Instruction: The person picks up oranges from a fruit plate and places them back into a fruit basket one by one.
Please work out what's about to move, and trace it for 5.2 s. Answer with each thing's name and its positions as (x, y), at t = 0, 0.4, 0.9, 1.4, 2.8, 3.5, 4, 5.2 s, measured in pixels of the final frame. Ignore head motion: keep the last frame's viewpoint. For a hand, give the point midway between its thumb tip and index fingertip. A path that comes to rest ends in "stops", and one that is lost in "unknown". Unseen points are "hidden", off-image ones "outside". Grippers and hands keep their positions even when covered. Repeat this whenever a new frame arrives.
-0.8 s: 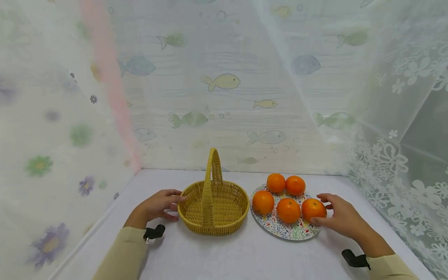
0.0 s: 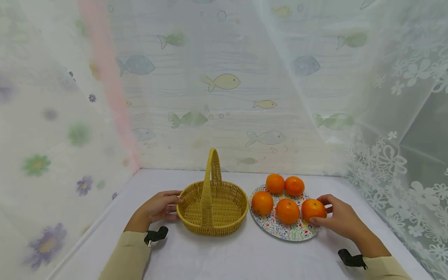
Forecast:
orange: (314, 211) (317, 203) (300, 192) (281, 185) (242, 187) (229, 201) (225, 205) (224, 211)
right hand: (311, 210) (313, 203) (298, 190) (279, 185) (240, 188) (227, 201) (224, 207) (222, 212)

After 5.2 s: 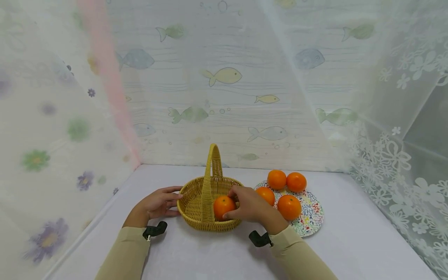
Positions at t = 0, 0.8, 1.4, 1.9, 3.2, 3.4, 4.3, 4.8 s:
orange: (265, 197) (265, 197) (265, 197) (265, 197) (264, 198) (264, 198) (263, 191) (262, 187)
right hand: (223, 208) (225, 206) (231, 200) (247, 189) (258, 196) (258, 198) (257, 191) (257, 186)

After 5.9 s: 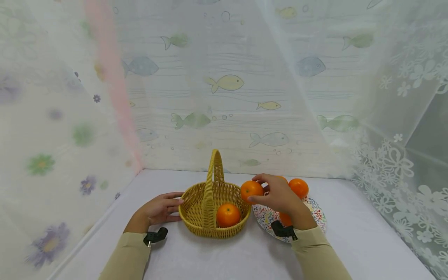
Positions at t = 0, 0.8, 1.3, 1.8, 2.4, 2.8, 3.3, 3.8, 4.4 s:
orange: (251, 193) (241, 196) (238, 200) (235, 204) (232, 213) stops
right hand: (247, 190) (237, 194) (234, 198) (232, 202) (229, 210) (229, 212) (229, 210) stops

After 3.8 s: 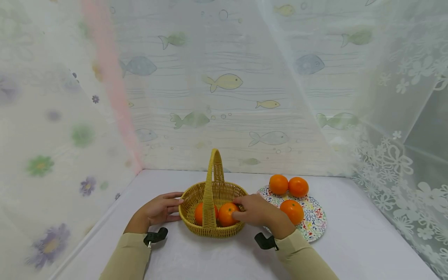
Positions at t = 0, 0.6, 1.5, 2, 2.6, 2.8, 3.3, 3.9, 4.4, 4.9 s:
right hand: (230, 208) (230, 206) (255, 195) (281, 204) (284, 211) stops

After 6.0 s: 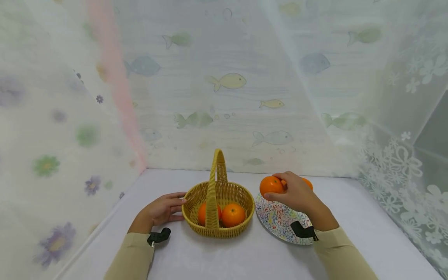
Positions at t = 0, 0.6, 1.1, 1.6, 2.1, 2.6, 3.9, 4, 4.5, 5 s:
orange: (272, 187) (262, 182) (251, 185) (245, 190) (243, 193) (243, 193) (239, 200) stops
right hand: (265, 187) (257, 181) (247, 184) (243, 188) (241, 191) (241, 191) (235, 199) (235, 200) (235, 201) (238, 198)

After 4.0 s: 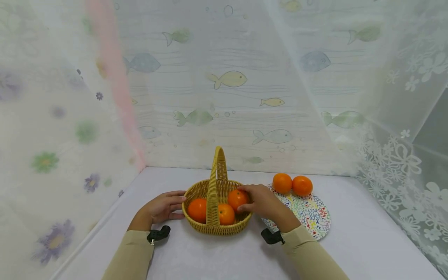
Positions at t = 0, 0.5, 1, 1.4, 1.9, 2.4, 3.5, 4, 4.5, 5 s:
right hand: (235, 198) (235, 199) (238, 196) (247, 188) (261, 181) (273, 179) (292, 181) (295, 182) (296, 183) (298, 180)

